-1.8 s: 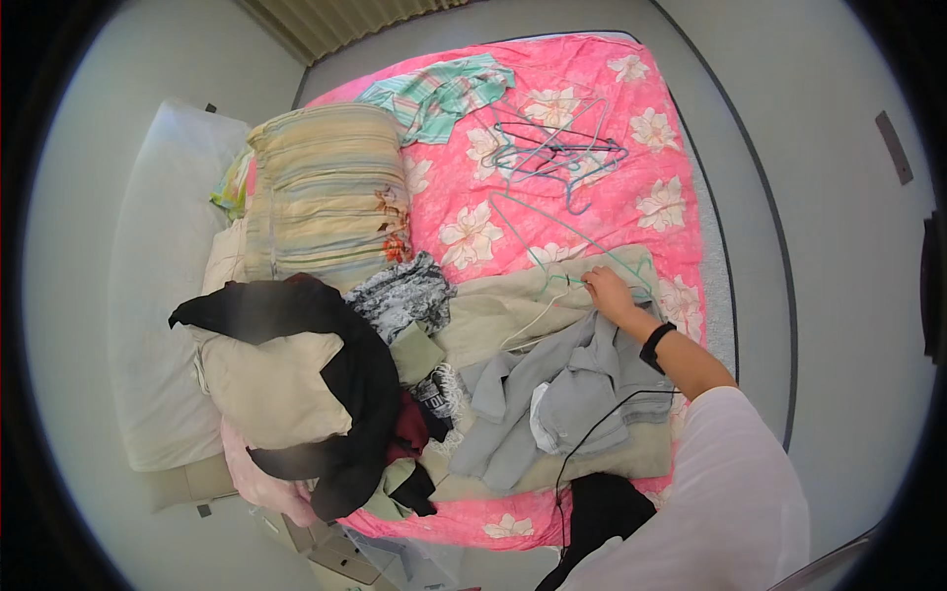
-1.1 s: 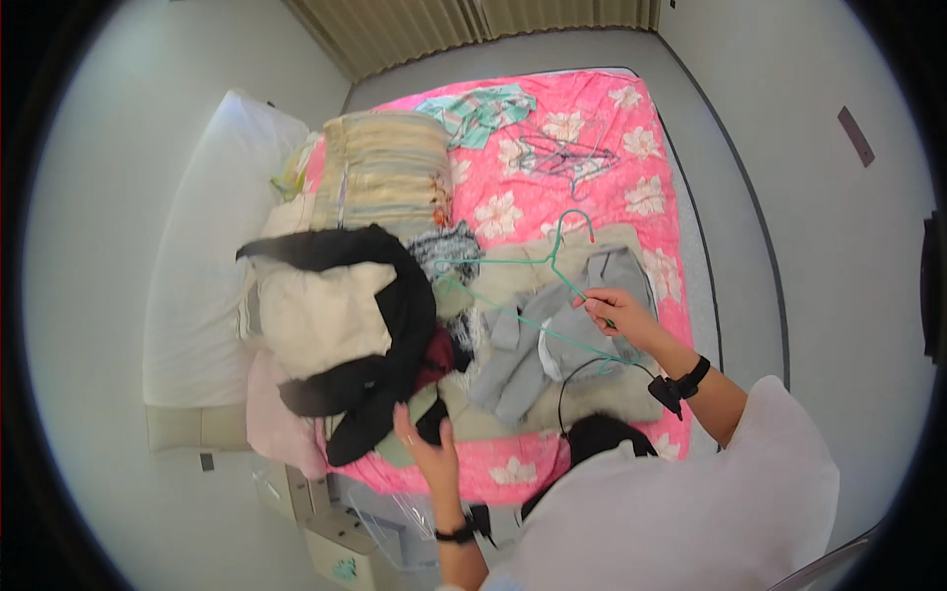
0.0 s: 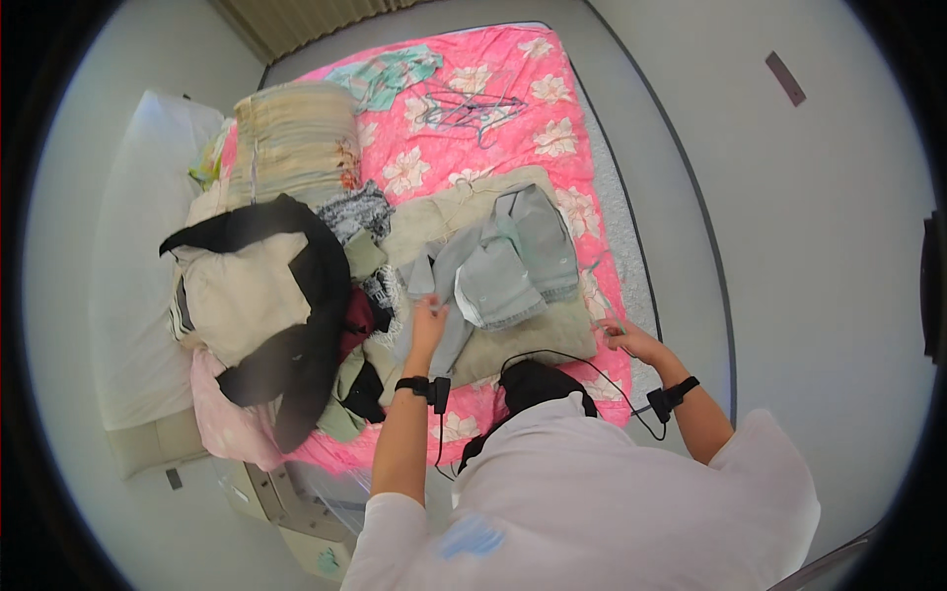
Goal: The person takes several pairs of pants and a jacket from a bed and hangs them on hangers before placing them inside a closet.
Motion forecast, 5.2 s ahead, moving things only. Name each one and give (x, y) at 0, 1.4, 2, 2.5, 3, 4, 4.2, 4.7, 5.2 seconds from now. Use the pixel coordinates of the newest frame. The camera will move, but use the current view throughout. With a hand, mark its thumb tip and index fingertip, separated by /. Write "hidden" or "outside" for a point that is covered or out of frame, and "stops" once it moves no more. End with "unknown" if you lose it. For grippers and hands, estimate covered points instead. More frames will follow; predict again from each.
green clothes hanger: (550, 284) (533, 260) (526, 330) (501, 236) (486, 305) (488, 302) (493, 323) hidden (311, 358)
light gray jeans: (496, 273) (495, 258) (418, 334) (407, 301) (418, 340) (426, 386) (419, 380) (381, 337) (403, 385)
left hand: (449, 305)/(441, 294) (437, 258)/(453, 235) (319, 273)/(313, 271) (291, 292)/(287, 307) (326, 307)/(337, 323) (372, 362)/(369, 353) (353, 342)/(353, 337) (90, 270)/(125, 270) (216, 450)/(221, 448)
right hand: (608, 349)/(597, 335) (591, 333)/(577, 311) (619, 397)/(600, 384) (593, 325)/(571, 317) (604, 349)/(578, 337) (586, 312)/(560, 293) (595, 285)/(613, 205) (452, 359)/(440, 311) (547, 286)/(532, 270)

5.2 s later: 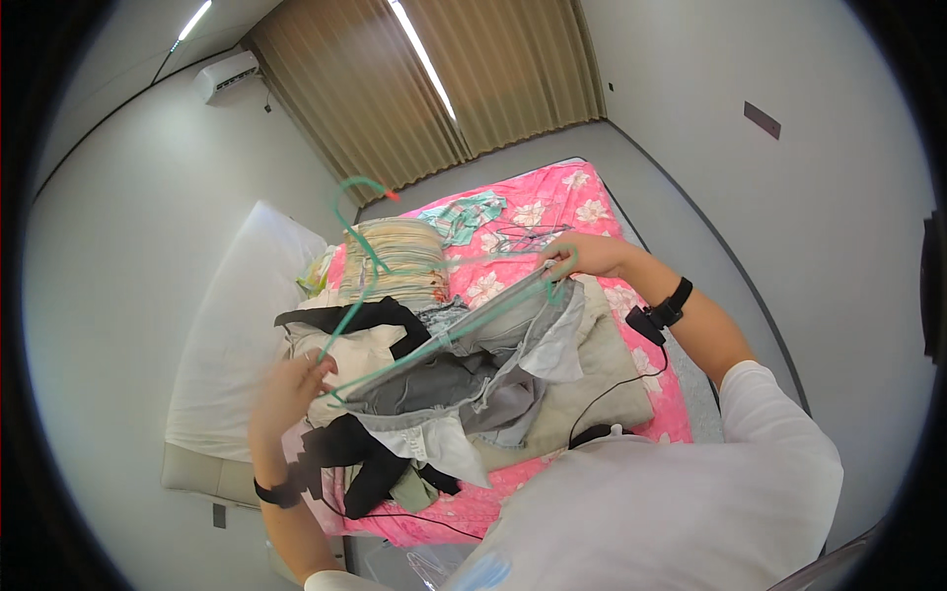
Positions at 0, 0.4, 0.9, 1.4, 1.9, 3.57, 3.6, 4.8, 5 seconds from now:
green clothes hanger: (411, 307) (413, 319) (415, 314) (408, 300) (393, 352) hidden hidden hidden hidden
light gray jeans: (466, 377) (462, 391) (463, 388) (462, 387) (469, 404) hidden hidden hidden hidden
left hand: (326, 364)/(327, 373) (325, 375)/(328, 382) (326, 377)/(325, 382) (324, 366)/(329, 369) (311, 424)/(318, 424) unknown
right hand: (546, 280)/(540, 280) (559, 297)/(540, 291) (559, 288)/(546, 289) (549, 302)/(539, 298) (520, 277)/(516, 281) unknown

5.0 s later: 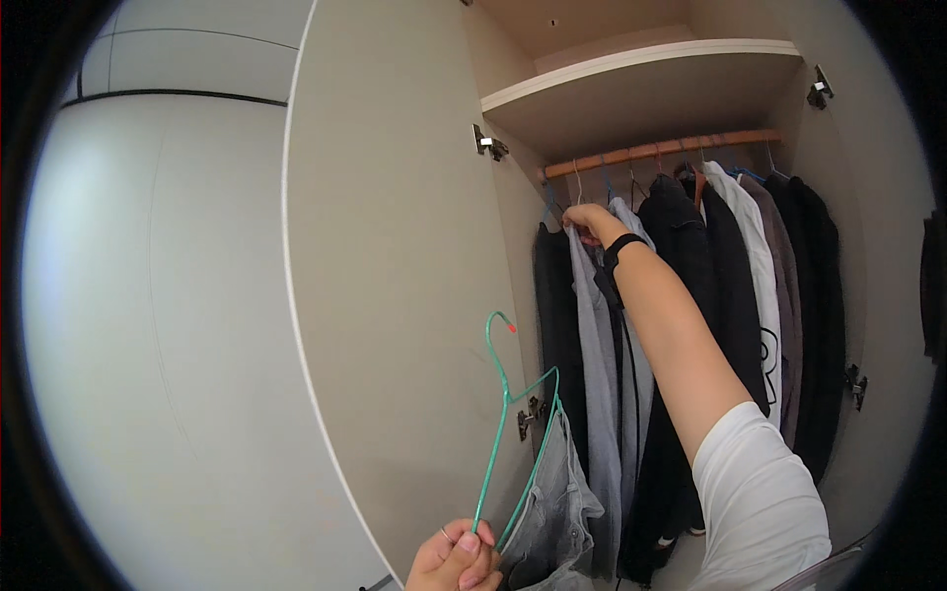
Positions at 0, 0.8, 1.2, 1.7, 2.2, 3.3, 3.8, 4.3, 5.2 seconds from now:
green clothes hanger: (518, 436) (586, 235) (590, 208) (595, 217) (582, 218) hidden hidden hidden hidden
light gray jeans: (552, 517) (619, 417) (614, 391) (615, 392) (598, 425) hidden hidden hidden hidden
gray sweatpants: (596, 377) (683, 323) (688, 318) (692, 316) (639, 310) hidden hidden hidden hidden
left hand: (469, 530)/(489, 538) (566, 227)/(572, 233) (577, 190)/(584, 194) (599, 211)/(603, 215) (610, 239)/(590, 219) unknown
right hand: (563, 221)/(568, 229) (692, 196)/(700, 196) (687, 202)/(703, 199) (695, 203)/(716, 171) (625, 212)/(651, 210) unknown

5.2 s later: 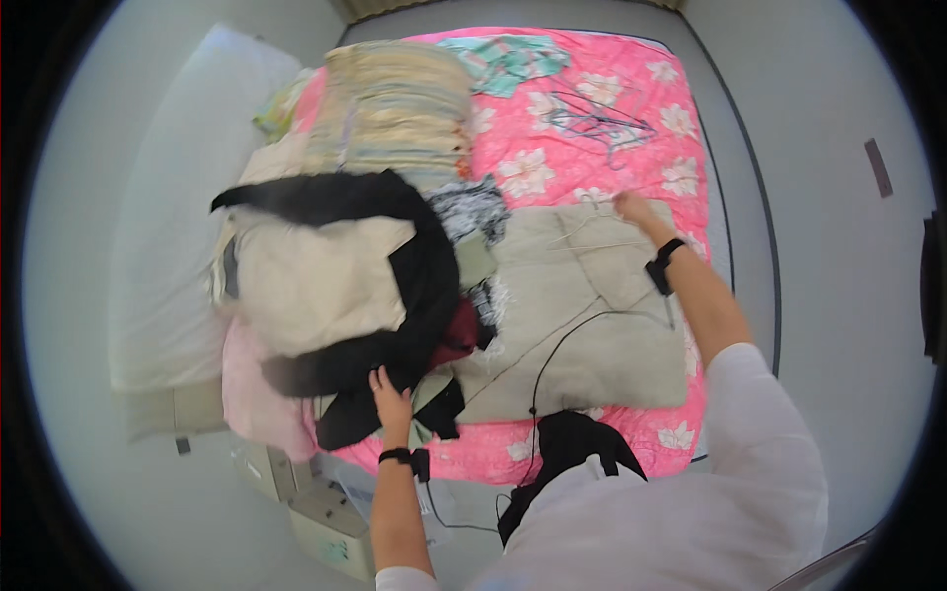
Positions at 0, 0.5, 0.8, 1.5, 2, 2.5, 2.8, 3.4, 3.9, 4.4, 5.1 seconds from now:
white clothes hanger: (592, 236) (608, 243) (579, 282) (564, 326) (570, 331) (546, 339) (569, 308) (446, 369) (225, 469) (230, 546) (358, 525)
black jacket with beige lining: (340, 288) (348, 275) (361, 286) (409, 292) (402, 287) (396, 295) (396, 297) (395, 325) (306, 363) (288, 458) (363, 495)
left hand: (419, 376)/(395, 349) (414, 369)/(403, 356) (464, 382)/(452, 383) (477, 282)/(475, 256) (457, 235)/(459, 202) (412, 238)/(394, 199) (391, 244)/(375, 224) (336, 254)/(309, 225) (141, 432)/(118, 399) (283, 585)/(243, 559) (292, 568)/(287, 556)
right hand: (640, 199)/(639, 188) (616, 269)/(612, 258) (588, 307)/(592, 292) (559, 357)/(562, 363) (581, 340)/(569, 336) (550, 358)/(542, 353) (578, 341)/(578, 334) (532, 384)/(529, 393) (236, 430)/(246, 436) (277, 544)/(281, 534) (423, 507)/(417, 478)

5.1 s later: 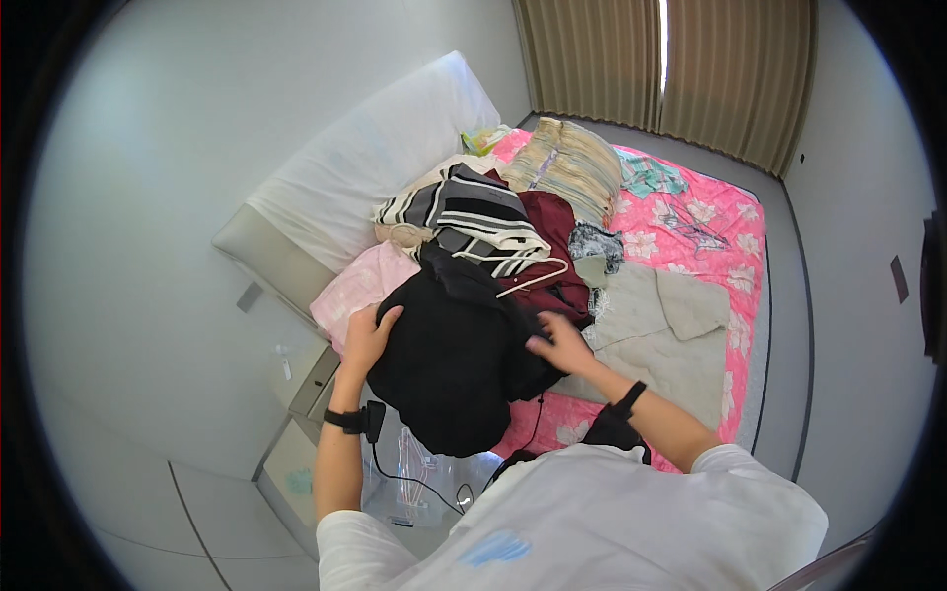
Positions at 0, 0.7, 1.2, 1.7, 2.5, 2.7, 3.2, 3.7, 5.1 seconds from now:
white clothes hanger: (511, 288) (312, 407) outside outside (221, 579) (226, 572) (224, 539) (226, 518) (266, 581)
black jacket with beige lining: (456, 355) (375, 466) outside outside outside outside outside (269, 562) outside
left hand: (401, 309)/(393, 311) (268, 496)/(256, 500) outside unknown
right hand: (535, 337)/(544, 313) (396, 360)/(393, 335) outside outside (224, 568)/(226, 564) (225, 559)/(228, 554) (232, 525)/(232, 519) (246, 511)/(244, 501) (263, 572)/(267, 564)

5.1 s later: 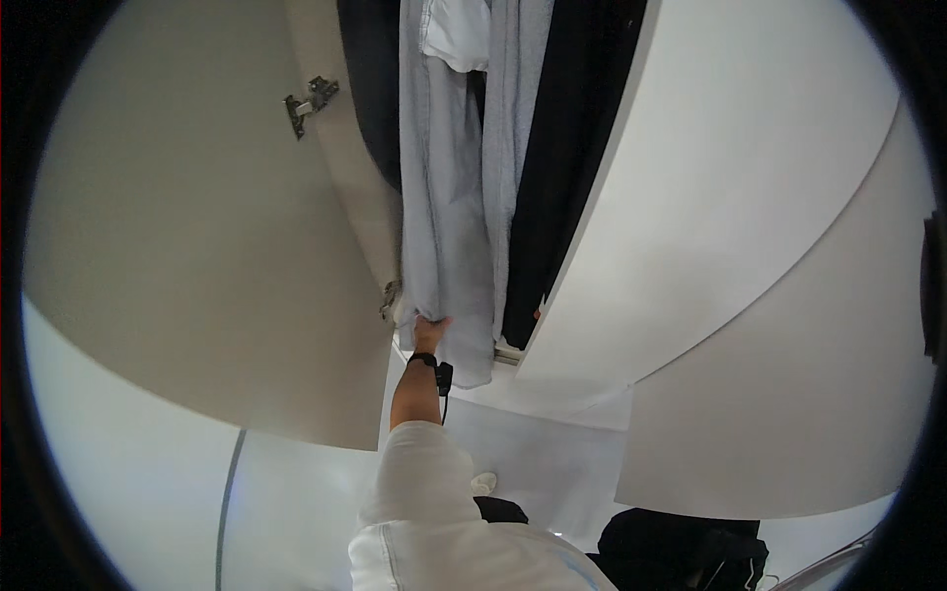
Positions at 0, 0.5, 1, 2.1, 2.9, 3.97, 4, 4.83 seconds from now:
light gray jeans: (444, 207) (491, 146) (504, 205) hidden hidden hidden hidden hidden
white clothes hanger: (725, 569) (739, 579) (750, 522) outside outside hidden hidden hidden
black jacket with beige lining: (681, 551) (673, 556) (688, 525) outside outside (893, 314) (889, 293) (797, 164)
white closet door: (185, 236) (185, 236) (185, 236) (283, 122) hidden hidden hidden hidden
left hand: (452, 319)/(423, 308) (515, 244)/(496, 224) (372, 416)/(335, 420) (502, 328)/(408, 301) outside outside/(667, 576) outside/(662, 574) (635, 590)/(611, 590)
right hand: outside outside (734, 555)/(734, 550) outside outside unknown

